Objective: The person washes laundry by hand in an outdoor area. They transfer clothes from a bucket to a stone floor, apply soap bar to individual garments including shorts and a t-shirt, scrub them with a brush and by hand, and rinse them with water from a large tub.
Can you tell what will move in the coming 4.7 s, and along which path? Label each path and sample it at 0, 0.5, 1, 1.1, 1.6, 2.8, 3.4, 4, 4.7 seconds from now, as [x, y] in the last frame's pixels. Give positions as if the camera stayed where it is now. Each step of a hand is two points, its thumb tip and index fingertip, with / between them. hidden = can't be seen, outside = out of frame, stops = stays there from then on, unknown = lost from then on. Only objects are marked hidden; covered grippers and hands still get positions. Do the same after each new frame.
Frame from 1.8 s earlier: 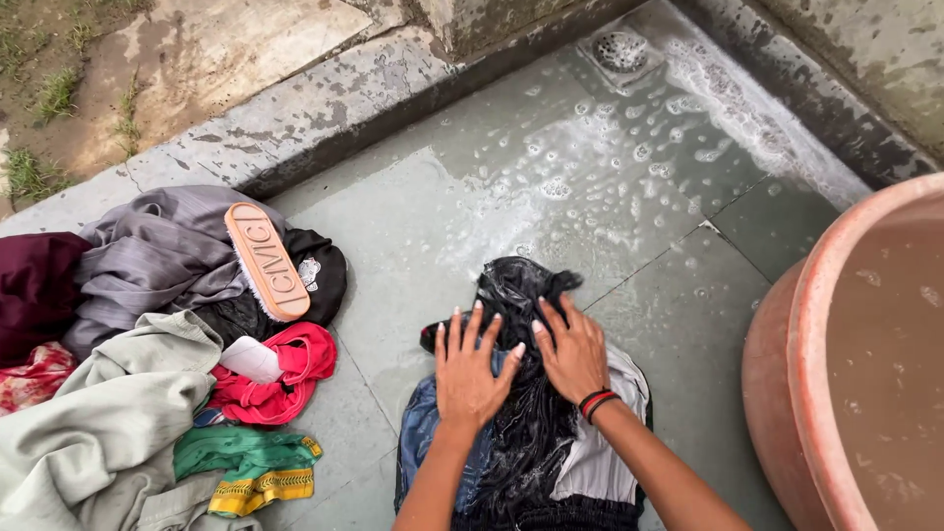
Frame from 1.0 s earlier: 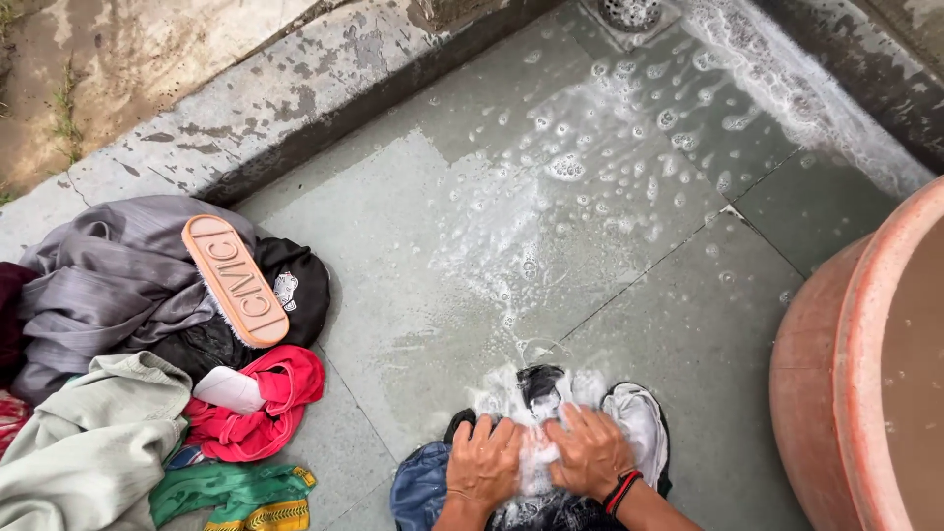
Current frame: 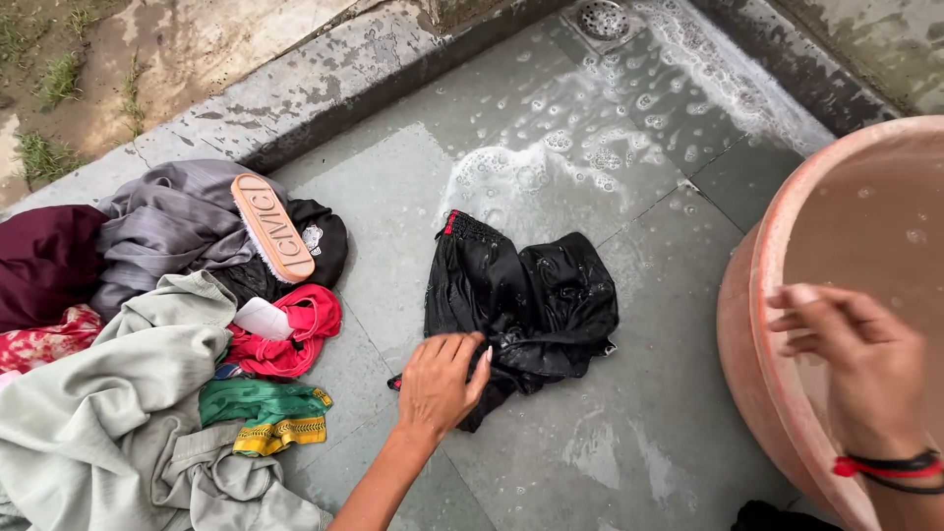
black shorts with blue and white panels: [516, 313] [516, 313] [517, 321] [513, 339] [489, 321] [506, 322] [507, 343] [496, 346] [502, 341]
left hand: [490, 358]/[480, 341] [523, 355]/[502, 311] [475, 293]/[433, 267] [493, 265]/[448, 256] [502, 301]/[496, 303] [491, 310]/[490, 322] [482, 307]/[448, 299] [491, 299]/[488, 306] [461, 270]/[452, 279]
right hand: [802, 314]/[784, 310] [899, 330]/[884, 324] [579, 260]/[610, 243] [535, 253]/[573, 243] [534, 296]/[537, 303] [528, 296]/[524, 306] [545, 303]/[565, 299] [514, 306]/[522, 307] [512, 273]/[521, 276]

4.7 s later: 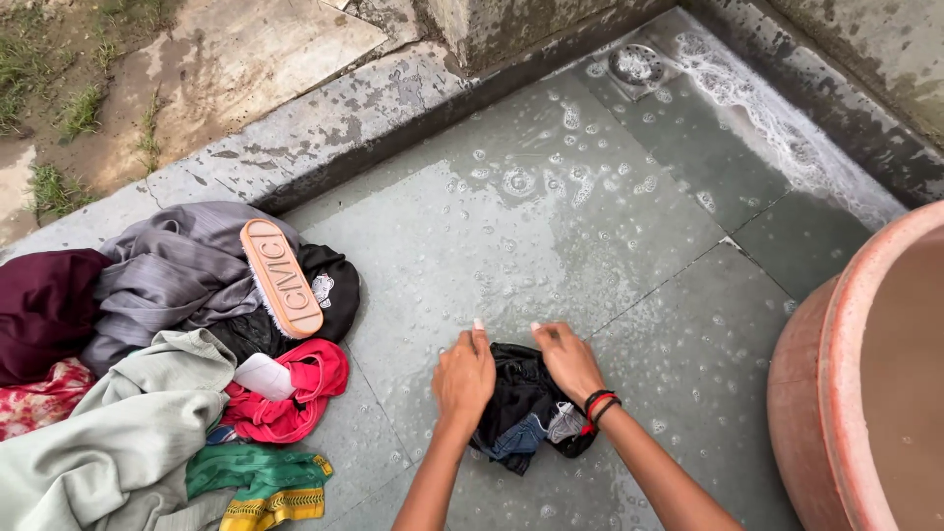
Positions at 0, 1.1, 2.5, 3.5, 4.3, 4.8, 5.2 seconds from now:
black shorts with blue and white panels: [524, 406] [530, 478] [710, 516] stops
pale grey-green t-shirt: [125, 442] [125, 442] [125, 442] outside [207, 424] [538, 330] [553, 343]
left hand: [485, 331]/[473, 336] [528, 426]/[518, 433] outside/[828, 507] [147, 489]/[136, 461] outside/[73, 379] [413, 401]/[377, 375] [512, 389]/[503, 342]
right hand: [538, 332]/[545, 334] [543, 443]/[549, 430] outside [470, 426]/[476, 389] unknown

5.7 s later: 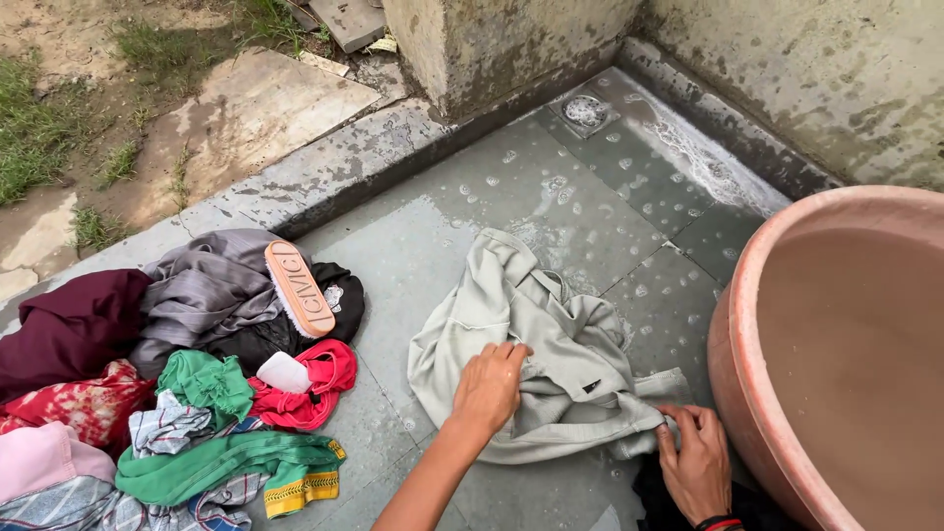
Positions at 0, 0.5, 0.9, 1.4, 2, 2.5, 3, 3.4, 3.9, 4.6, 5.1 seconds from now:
pale grey-green t-shirt: [528, 361] [536, 349] [521, 388] [520, 380] [551, 378] [575, 375] [606, 332] [557, 394] [504, 213] [515, 332] [515, 332]
left hand: [518, 379]/[527, 361] [421, 293]/[419, 279] [565, 494]/[557, 460] [536, 353]/[567, 340] [439, 376]/[442, 365] [515, 363]/[518, 358] [419, 326]/[401, 315] [256, 458]/[223, 325] [228, 62]/[205, 88] [422, 516]/[421, 497] [486, 448]/[470, 391]
right hand: [659, 423]/[660, 404] [682, 332]/[672, 314] [612, 320]/[623, 293] [573, 477]/[622, 477] [670, 402]/[668, 388] [703, 371]/[703, 356] [853, 296]/[843, 283] outside outside [889, 414]/[867, 408] [799, 407]/[729, 389]

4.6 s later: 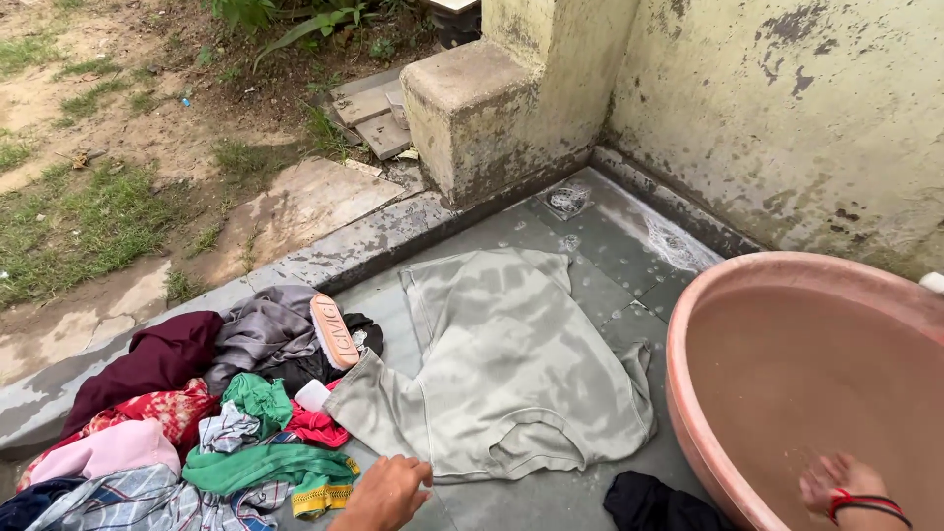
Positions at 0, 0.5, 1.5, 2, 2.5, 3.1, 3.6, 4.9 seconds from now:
pale grey-green t-shirt: [509, 369] [509, 369] [509, 369] [509, 369] [509, 369] [515, 368] [536, 356] [536, 356]
white soap bar: [311, 395] [311, 395] [311, 395] [311, 395] [311, 395] [311, 395] [311, 395] [455, 437]
left hand: [426, 503]/[425, 487] [482, 462]/[469, 416] [494, 482]/[473, 432] [496, 478]/[475, 431] [439, 448]/[428, 420] [461, 491]/[436, 457] [426, 504]/[414, 466] [444, 427]/[447, 420]
right hand: [822, 430]/[809, 429] [691, 385]/[652, 383] [853, 430]/[844, 433] [719, 284]/[711, 271] [739, 366]/[716, 360] [599, 410]/[623, 374] [390, 402]/[387, 389] [490, 413]/[492, 417]

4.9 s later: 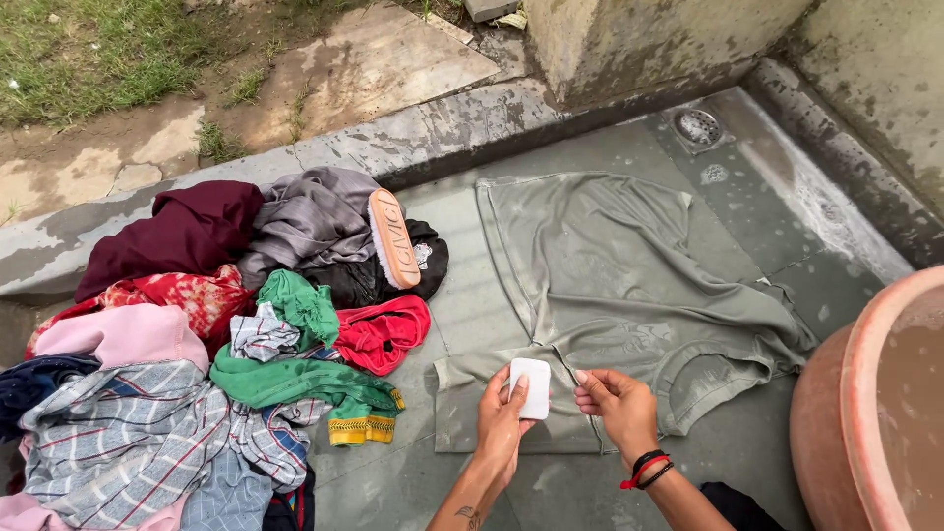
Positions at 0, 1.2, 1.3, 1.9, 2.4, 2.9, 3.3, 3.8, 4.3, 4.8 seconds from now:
white soap bar: [529, 388] [557, 395] [562, 394] [552, 402] stops
left hand: [523, 379]/[521, 365] [574, 396]/[563, 364] [577, 398]/[566, 366] [562, 402]/[544, 368] [563, 399]/[550, 371] [571, 402]/[557, 374] [568, 405]/[553, 375] [571, 404]/[556, 375] [563, 404]/[546, 375] [571, 403]/[553, 371]
right hand: [581, 375]/[578, 377] [571, 374]/[570, 350] [565, 375]/[564, 354] [631, 336]/[621, 338] [624, 367]/[614, 358] [604, 378]/[597, 375] [620, 364]/[605, 362] [599, 377]/[594, 377] [627, 360]/[618, 358] [591, 401]/[585, 376]

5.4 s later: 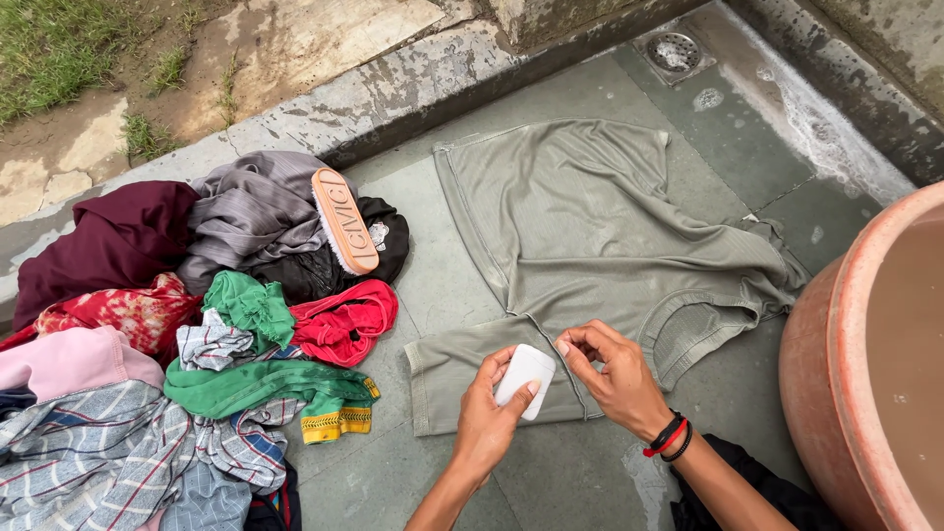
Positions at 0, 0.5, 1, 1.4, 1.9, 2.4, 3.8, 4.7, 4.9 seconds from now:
white soap bar: [524, 381] [514, 381] [516, 380] [515, 381] [511, 374] [486, 383] [467, 374] [521, 374] hidden
left hand: [535, 383]/[517, 350] [525, 385]/[507, 353] [526, 384]/[509, 349] [525, 384]/[507, 351] [514, 386]/[497, 338] [479, 391]/[471, 346] [455, 430]/[431, 375] [403, 489]/[414, 461] [409, 496]/[421, 467]
right hand: [563, 347]/[561, 342] [596, 323]/[589, 321] [552, 392]/[548, 347] [560, 366]/[555, 364] [558, 341]/[548, 355] [623, 296]/[612, 302] unknown

